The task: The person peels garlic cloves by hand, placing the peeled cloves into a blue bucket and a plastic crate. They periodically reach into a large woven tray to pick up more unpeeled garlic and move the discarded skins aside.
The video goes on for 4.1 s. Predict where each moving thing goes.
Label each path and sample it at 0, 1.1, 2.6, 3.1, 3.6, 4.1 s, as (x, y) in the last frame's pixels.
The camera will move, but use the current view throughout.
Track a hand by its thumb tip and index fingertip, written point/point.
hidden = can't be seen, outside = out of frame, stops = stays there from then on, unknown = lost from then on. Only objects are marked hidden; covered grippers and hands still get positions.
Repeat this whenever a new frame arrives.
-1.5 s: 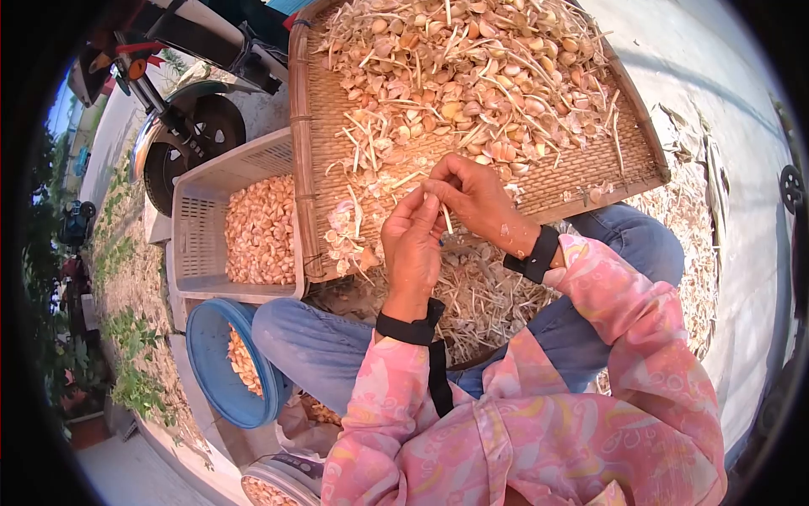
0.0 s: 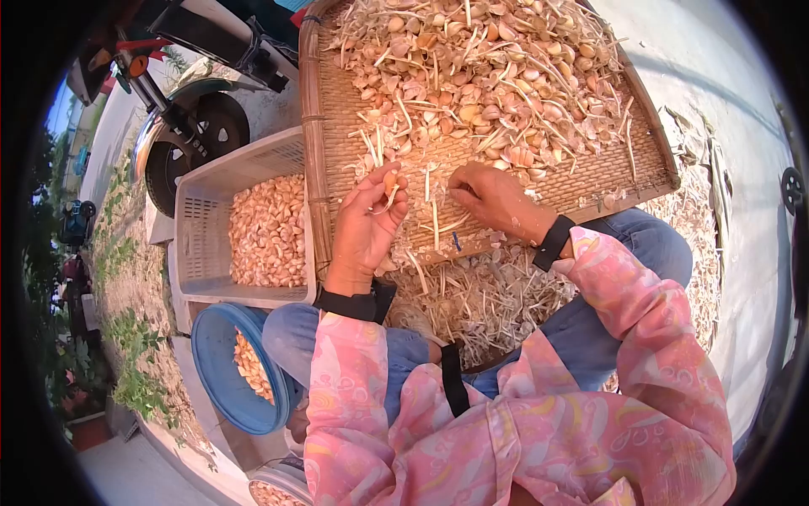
garlic clove: (391, 185) hidden hidden hidden (410, 215) hidden
garlic clove: hidden hidden hidden (429, 172) (409, 193) hidden
left hand: (382, 185)/(394, 166) (412, 186)/(403, 177) (423, 142)/(419, 132) (430, 175)/(430, 172) (392, 188)/(408, 189) (239, 347)/(230, 342)
right hand: (457, 195)/(459, 190) (468, 196)/(461, 182) (458, 205)/(454, 197) (438, 180)/(442, 177) (465, 191)/(473, 190) (456, 186)/(455, 178)

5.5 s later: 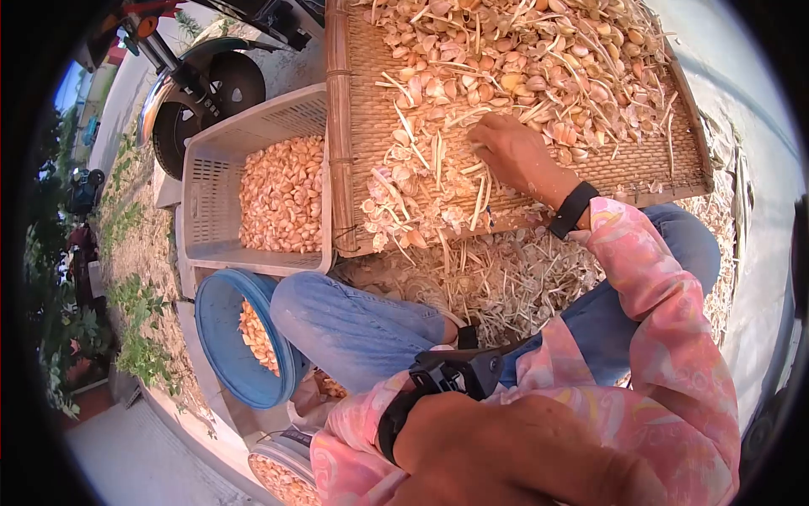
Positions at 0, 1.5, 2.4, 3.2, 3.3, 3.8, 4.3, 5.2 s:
garlic clove: hidden hidden (430, 159) (405, 155) (402, 155) (389, 153) hidden hidden
left hand: outside (414, 129)/(411, 118) (423, 161)/(427, 139) (402, 151)/(400, 140) (407, 156)/(404, 142) (367, 161)/(381, 130) unknown

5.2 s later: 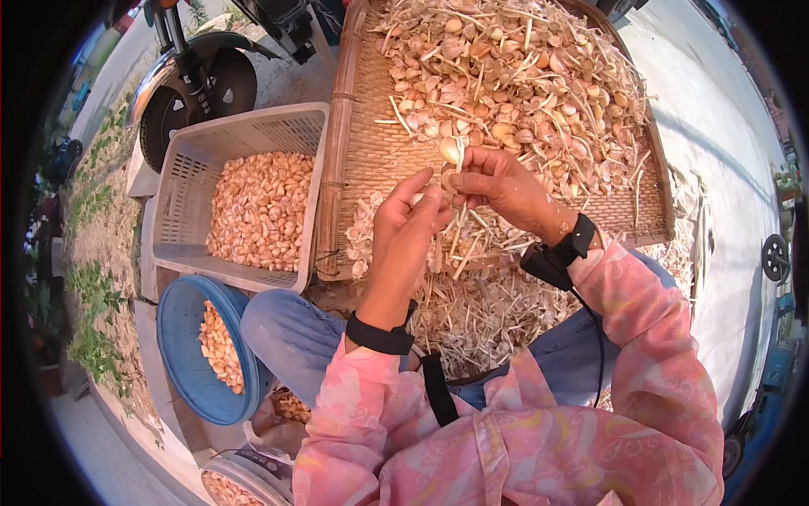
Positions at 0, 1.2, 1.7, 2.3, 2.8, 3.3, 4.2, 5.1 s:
garlic clove: (451, 152) (466, 202) (473, 204) (359, 251) (270, 292) (217, 356) (214, 380) (226, 257)
left hand: (436, 188)/(441, 175) (470, 207)/(468, 192) (457, 212)/(466, 189) (433, 205)/(443, 194) (250, 275)/(259, 254) (213, 360)/(210, 342) (197, 379)/(197, 360) (227, 264)/(227, 241)
right hand: (452, 177)/(457, 183) (480, 204)/(490, 204) (497, 194)/(490, 198) (460, 238)/(464, 228) (497, 189)/(492, 170) (421, 145)/(407, 129) (456, 219)/(439, 190) (452, 222)/(444, 211)

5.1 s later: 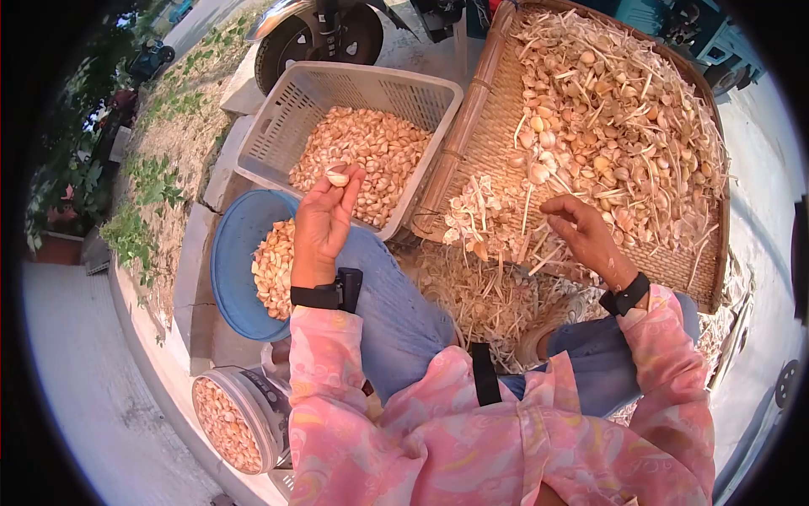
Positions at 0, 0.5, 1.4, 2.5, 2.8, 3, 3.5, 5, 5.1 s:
garlic clove: hidden hidden hidden (614, 242) hidden hidden hidden (485, 204) (498, 209)
left hand: (338, 185)/(343, 166) (452, 138)/(450, 124) (680, 409)/(710, 397) (464, 139)/(464, 127) (543, 89)/(533, 66) (559, 83)/(545, 53) (560, 154)/(549, 124) (490, 201)/(482, 199) (508, 211)/(498, 210)
right hand: (551, 221)/(546, 210) (584, 185)/(582, 181) (570, 170)/(567, 159) (617, 260)/(601, 228) (747, 351)/(751, 335) (776, 285)/(777, 280) (762, 373)/(762, 382) (511, 216)/(518, 210) (524, 225)/(526, 210)

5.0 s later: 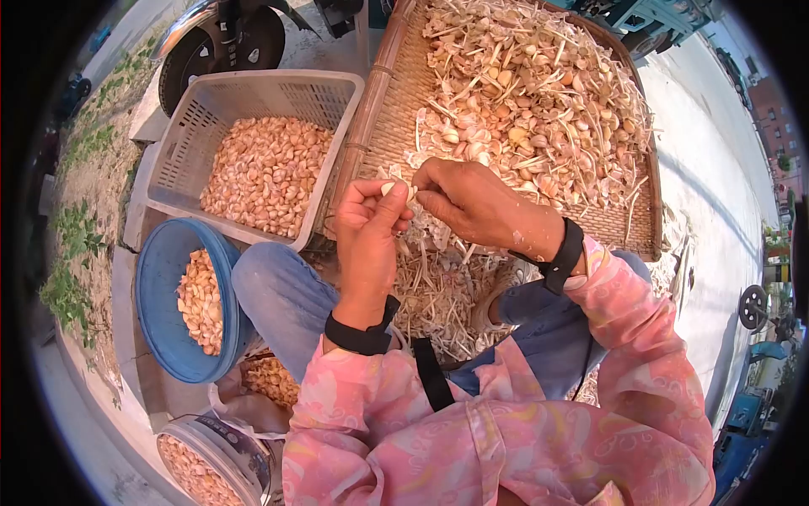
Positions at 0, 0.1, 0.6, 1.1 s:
garlic clove: (396, 191) (411, 195) (253, 250) hidden
left hand: (400, 187)/(392, 187) (422, 195)/(411, 196) (242, 242)/(244, 239) (461, 143)/(460, 135)
right hand: (426, 199)/(432, 192) (442, 206)/(442, 191) (471, 242)/(468, 237) (478, 198)/(480, 195)

